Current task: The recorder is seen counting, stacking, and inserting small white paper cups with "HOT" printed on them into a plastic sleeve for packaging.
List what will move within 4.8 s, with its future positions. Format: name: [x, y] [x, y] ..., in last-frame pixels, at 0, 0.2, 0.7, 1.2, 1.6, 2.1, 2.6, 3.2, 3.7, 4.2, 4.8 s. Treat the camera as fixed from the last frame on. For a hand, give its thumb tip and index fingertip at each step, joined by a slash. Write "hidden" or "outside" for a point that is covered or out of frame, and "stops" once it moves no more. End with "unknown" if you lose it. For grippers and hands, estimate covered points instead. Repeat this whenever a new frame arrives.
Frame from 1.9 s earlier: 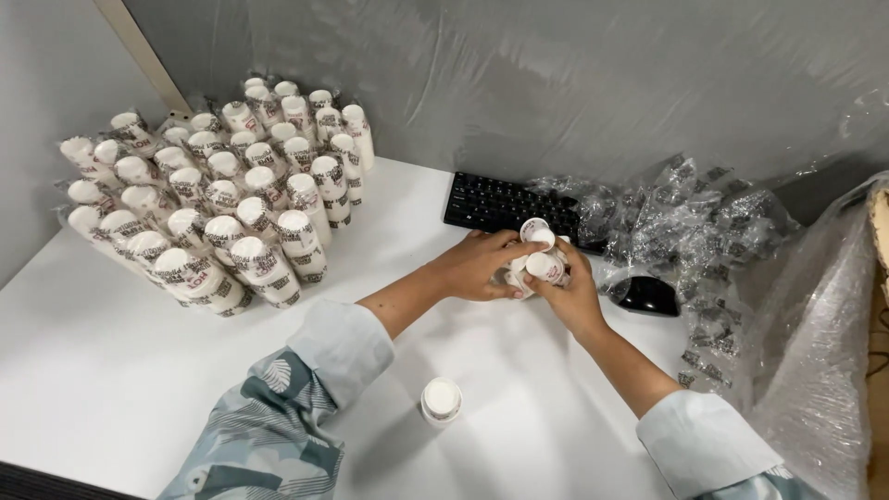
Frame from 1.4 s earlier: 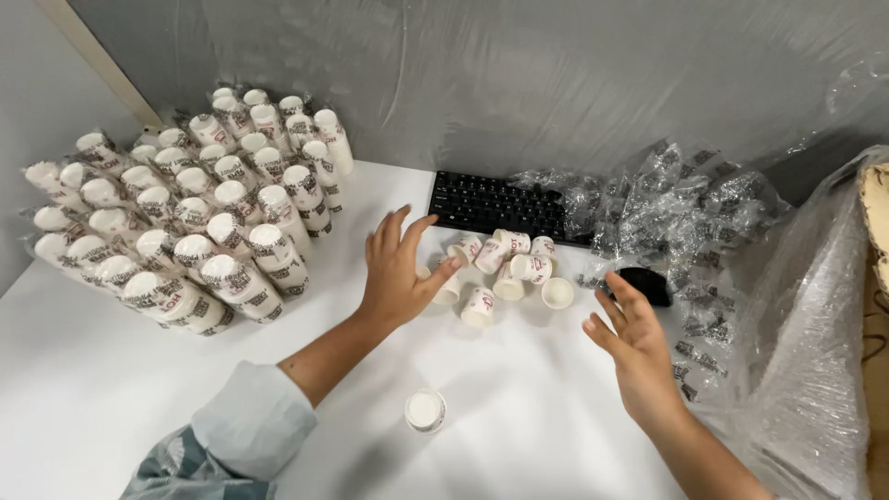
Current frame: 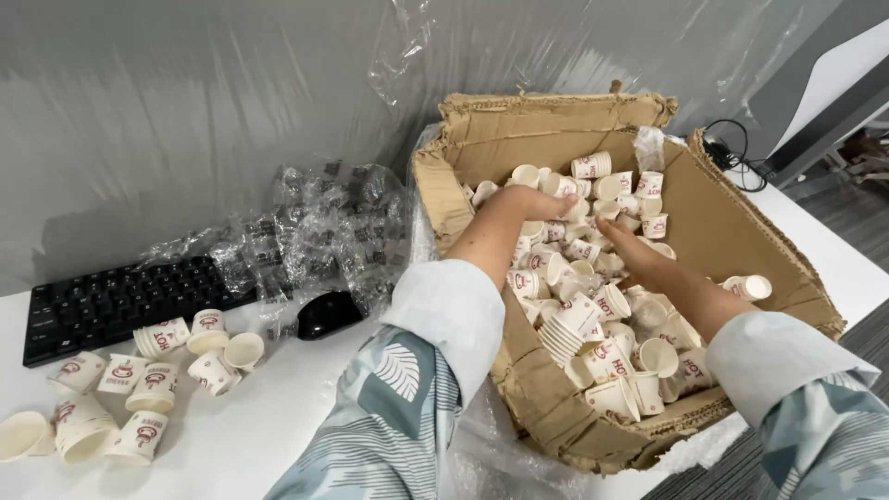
handful of paper cups: hidden [573, 218] [584, 234] [577, 208] [594, 184] [544, 146] [159, 271] [125, 316] [136, 287] stops
left hand: [577, 200]/[545, 195] [569, 235]/[543, 220] [583, 261]/[561, 198] [584, 215]/[581, 190] [586, 201]/[602, 169] [527, 164]/[549, 124] [64, 315]/[67, 274] [43, 399]/[15, 350] outside [374, 304]/[370, 209] [555, 201]/[524, 198]
right hand: [599, 216]/[603, 221] [578, 235]/[587, 232] [599, 229]/[572, 239] [583, 214]/[578, 203] [594, 198]/[595, 178] [531, 160]/[535, 130] [65, 318]/[62, 279] [90, 382]/[66, 335] [17, 261]/outside [630, 124]/[631, 132] [594, 232]/[614, 248]

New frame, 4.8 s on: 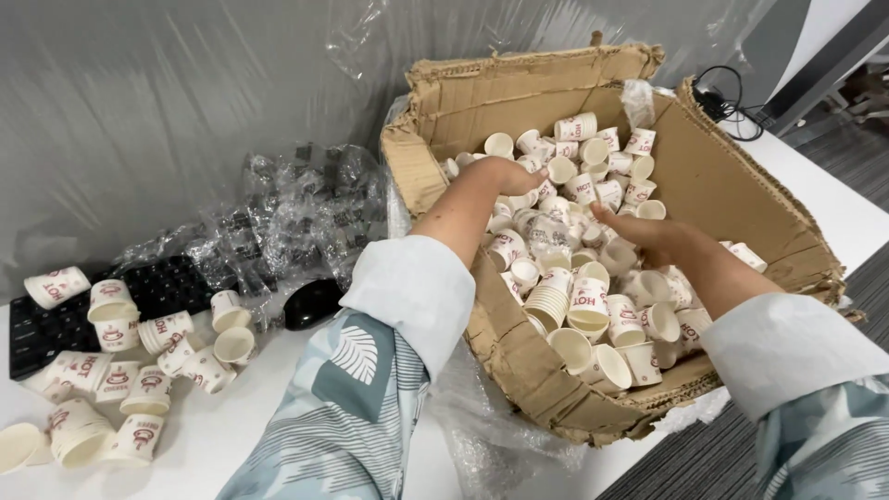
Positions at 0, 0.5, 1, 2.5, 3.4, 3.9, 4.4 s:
clear plastic cup sleeve: [545, 231] [565, 217] [557, 205] [550, 144] [544, 160] [546, 145] [524, 149]
left hand: [548, 179]/[516, 177] [554, 202]/[527, 170] [577, 179]/[560, 181] [516, 107]/[521, 109] [518, 122]/[519, 116] [512, 92]/[510, 80] [501, 171]/[461, 114]
right hand: [591, 210]/[614, 223] [574, 189]/[557, 226] [578, 184]/[554, 206] [608, 176]/[617, 136] [551, 219]/[567, 177] [562, 215]/[571, 177] [567, 212]/[587, 219]

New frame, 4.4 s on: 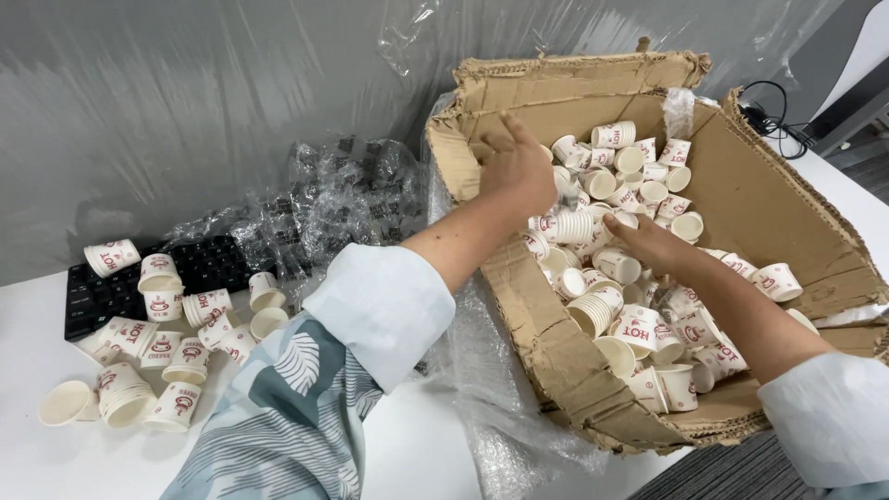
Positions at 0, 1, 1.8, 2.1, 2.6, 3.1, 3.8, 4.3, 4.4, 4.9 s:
clear plastic cup sleeve: [578, 150] [548, 157] stops
handful of nested and loose paper cups: hidden [621, 296] [485, 73] [280, 153] [211, 276] [196, 292] stops
left hand: [545, 170]/[508, 110] [601, 266]/[581, 227] [441, 122]/outside [218, 226]/[152, 119] [130, 334]/[81, 292] [96, 406]/[6, 360] [111, 423]/[74, 383] [381, 337]/[382, 287] [553, 301]/[538, 254] [621, 241]/[600, 237]
right hand: [606, 217]/[625, 227] [599, 223]/[577, 245] [461, 81]/[467, 75] [183, 179]/[216, 156] [140, 303]/[159, 260] [168, 295]/[185, 254] outside/[302, 499] [682, 262]/[680, 272] [645, 273]/[644, 301] [615, 239]/[600, 277]

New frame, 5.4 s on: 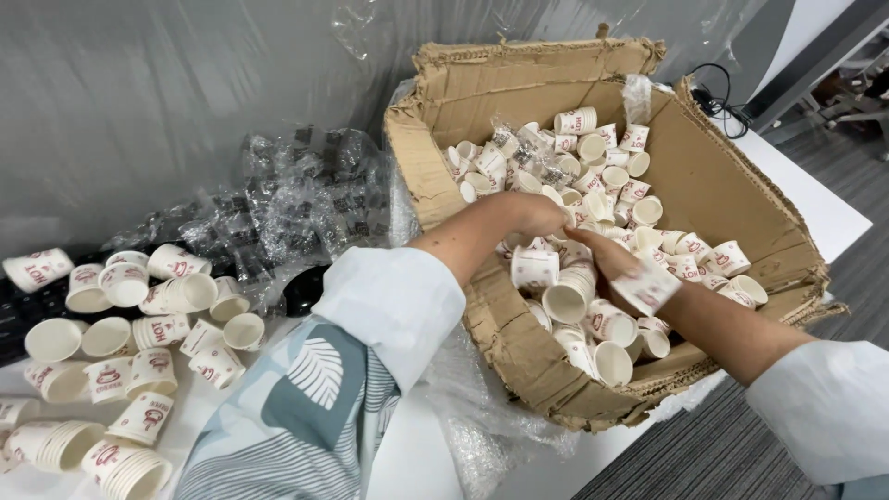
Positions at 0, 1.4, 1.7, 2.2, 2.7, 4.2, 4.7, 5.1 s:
handful of paper cups: [556, 271] outside outside outside outside hidden hidden hidden
handful of paper cups: hidden hidden hidden hidden hidden [560, 282] [549, 262] [553, 249]
left hand: [570, 217]/[554, 224] outside outside outside outside [559, 273]/[539, 255] [582, 273]/[577, 263] [589, 263]/[554, 212]
right hand: [570, 229]/[562, 258] outside [19, 419]/outside outside [626, 319]/[604, 297] [591, 371]/[584, 282] [546, 313]/[557, 250] [560, 282]/[588, 221]

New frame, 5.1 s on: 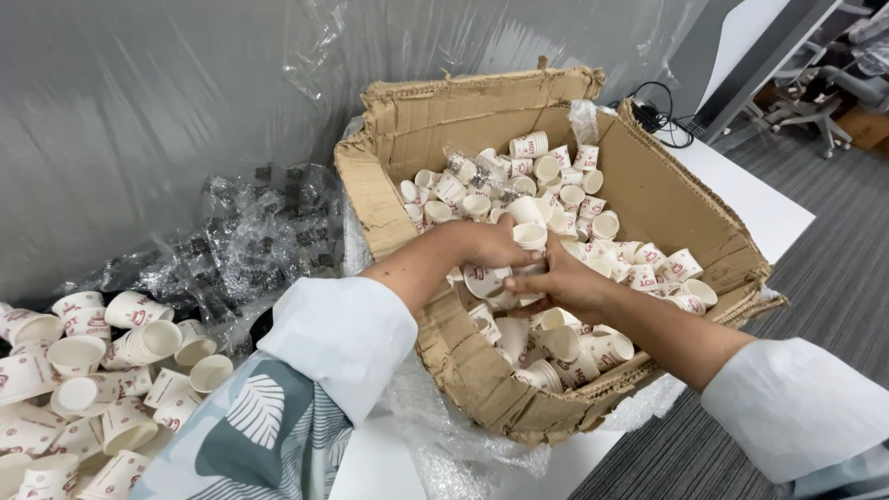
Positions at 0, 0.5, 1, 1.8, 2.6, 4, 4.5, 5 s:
handful of paper cups: [508, 250] [492, 197] [195, 236] outside outside stops
left hand: [538, 259]/[506, 216] [527, 202]/[496, 154] [167, 262]/[149, 206] outside outside outside unknown
right hand: [510, 277]/[534, 221] [481, 238]/[503, 163] [108, 343]/[126, 220] outside outside/[267, 475] outside outside outside

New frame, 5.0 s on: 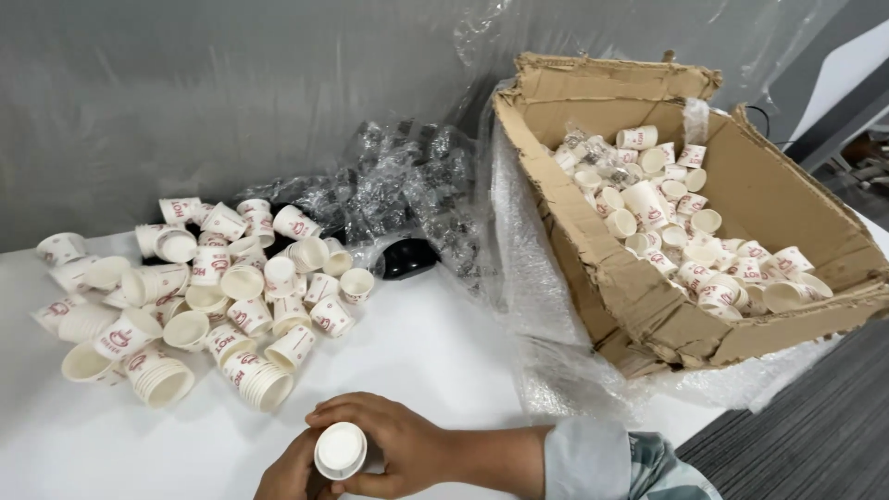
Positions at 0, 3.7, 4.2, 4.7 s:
tall stack of nested paper cups: [340, 451] hidden hidden [344, 427]
right hand: [337, 492]/[318, 424] [574, 256]/[614, 229] [396, 417]/[390, 352] [363, 431]/[348, 403]

